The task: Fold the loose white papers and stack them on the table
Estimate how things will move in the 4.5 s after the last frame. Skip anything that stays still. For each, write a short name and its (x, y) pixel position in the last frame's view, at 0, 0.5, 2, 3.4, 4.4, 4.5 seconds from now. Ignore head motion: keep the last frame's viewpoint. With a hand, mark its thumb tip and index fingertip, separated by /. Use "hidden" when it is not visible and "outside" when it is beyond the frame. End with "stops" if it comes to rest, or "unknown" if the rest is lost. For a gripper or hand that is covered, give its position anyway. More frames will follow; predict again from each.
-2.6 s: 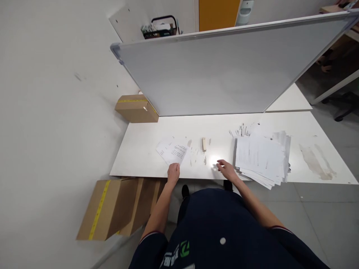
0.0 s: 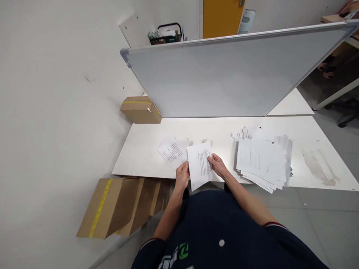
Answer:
printed white paper set: (200, 165) (195, 167) (197, 159) (200, 166) (212, 170) (214, 170)
left hand: (188, 162)/(192, 163) (188, 165)/(184, 158) (187, 162)/(185, 159) (192, 171)/(194, 164) (194, 169)/(193, 165) (194, 168)/(194, 164)

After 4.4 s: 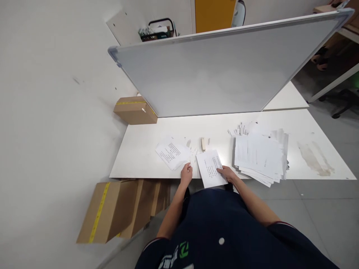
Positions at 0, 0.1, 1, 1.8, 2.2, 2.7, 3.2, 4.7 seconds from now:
printed white paper set: (211, 168) (212, 167) (216, 164) (245, 156) (252, 151) stops
printed white paper set: (171, 153) (171, 153) (171, 153) (171, 153) (171, 153) (178, 154) (197, 162) (192, 162)
left hand: (192, 167)/(191, 164) (193, 167)/(192, 163) (200, 155)/(202, 148) (181, 161)/(178, 156) (178, 163)/(178, 160) (181, 167)/(184, 167) (199, 169)/(198, 167) (196, 162)/(195, 163)
right hand: (217, 170)/(217, 170) (218, 169)/(218, 169) (221, 165)/(220, 166) (252, 162)/(252, 161) (259, 161)/(261, 159) (205, 161)/(204, 165) (205, 165)/(202, 163) (196, 162)/(192, 162)

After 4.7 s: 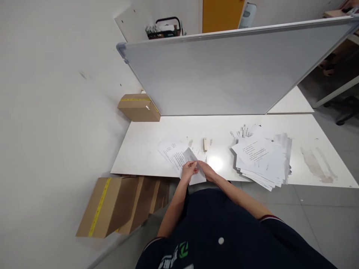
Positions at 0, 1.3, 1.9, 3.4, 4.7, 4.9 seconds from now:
printed white paper set: (194, 161) (204, 162) (198, 160) (205, 162) (215, 169) (216, 167)
left hand: (197, 161)/(197, 162) (165, 167)/(166, 173) (190, 163)/(188, 158) (192, 161)/(189, 152) (194, 162)/(194, 160) (195, 160)/(196, 157)
right hand: (198, 161)/(194, 161) (208, 161)/(205, 163) (205, 161)/(201, 158) (214, 161)/(210, 160) (219, 168)/(219, 168) (219, 166)/(219, 166)

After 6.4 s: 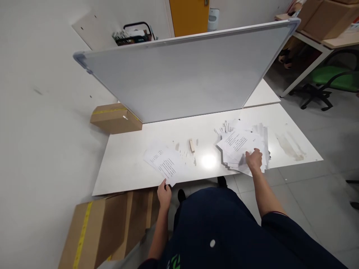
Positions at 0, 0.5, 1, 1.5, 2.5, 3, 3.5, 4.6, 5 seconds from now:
printed white paper set: (168, 168) (168, 168) (168, 168) (168, 166) (183, 167) (196, 166) (199, 165) (199, 167) (185, 167)
blank white paper sheet: hidden hidden hidden hidden (168, 167) (168, 167) (170, 164) (191, 170) (184, 165)
left hand: (166, 186)/(165, 179) (169, 185)/(168, 178) (177, 184)/(172, 174) (170, 177)/(172, 179) (180, 185)/(181, 182) (179, 184)/(176, 177) (173, 181)/(175, 177) (187, 190)/(192, 187) (179, 170)/(178, 164)
right hand: (246, 150)/(252, 148) (215, 148)/(214, 140) (218, 148)/(218, 140) (207, 153)/(207, 152) (192, 167)/(195, 168) (202, 162)/(207, 164) (206, 161)/(211, 164) (197, 169)/(197, 168) (195, 164)/(194, 164)

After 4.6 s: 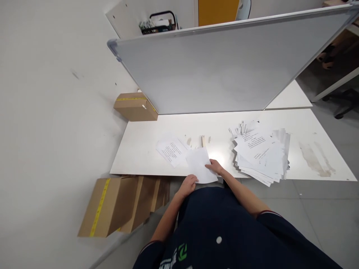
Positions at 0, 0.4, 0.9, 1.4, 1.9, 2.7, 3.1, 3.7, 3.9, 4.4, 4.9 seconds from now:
printed white paper set: (209, 164) (197, 161) (196, 156) (201, 159) (206, 149) (202, 165) (203, 165) (195, 159) (196, 161) (199, 158) (199, 156)
blank white paper sheet: (200, 166) (195, 160) (196, 156) (202, 176) (203, 172) hidden hidden hidden hidden hidden hidden
left hand: (194, 184)/(199, 183) (189, 164)/(188, 158) (188, 160)/(188, 156) (192, 159)/(192, 154) (193, 175)/(189, 181) (196, 171)/(198, 174) (199, 174)/(200, 173) (190, 162)/(185, 154) (191, 164)/(190, 156) (192, 163)/(195, 159) (191, 160)/(190, 158)
right hand: (206, 166)/(206, 165) (206, 160)/(205, 160) (208, 156)/(207, 156) (208, 159)/(207, 157) (214, 152)/(213, 152) (208, 160)/(211, 164) (212, 162)/(214, 164) (210, 160)/(206, 159) (209, 161)/(206, 160) (208, 159)/(207, 159) (206, 155)/(206, 158)

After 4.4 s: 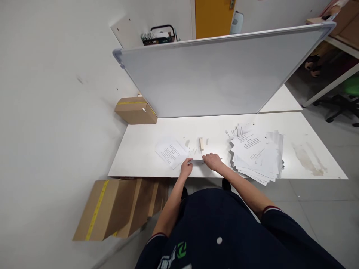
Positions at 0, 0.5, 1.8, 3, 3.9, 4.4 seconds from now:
printed white paper set: (197, 159) (197, 157) (199, 159) (211, 162) (239, 157) (251, 151)
left hand: (191, 164)/(193, 160) (189, 161)/(188, 159) (190, 157)/(191, 157) (201, 157)/(199, 149) (182, 164)/(180, 158) (177, 166)/(177, 162)
right hand: (206, 160)/(205, 160) (204, 155)/(204, 159) (207, 159)/(205, 159) (219, 165)/(218, 165) (246, 163)/(246, 163) (263, 165)/(267, 164)

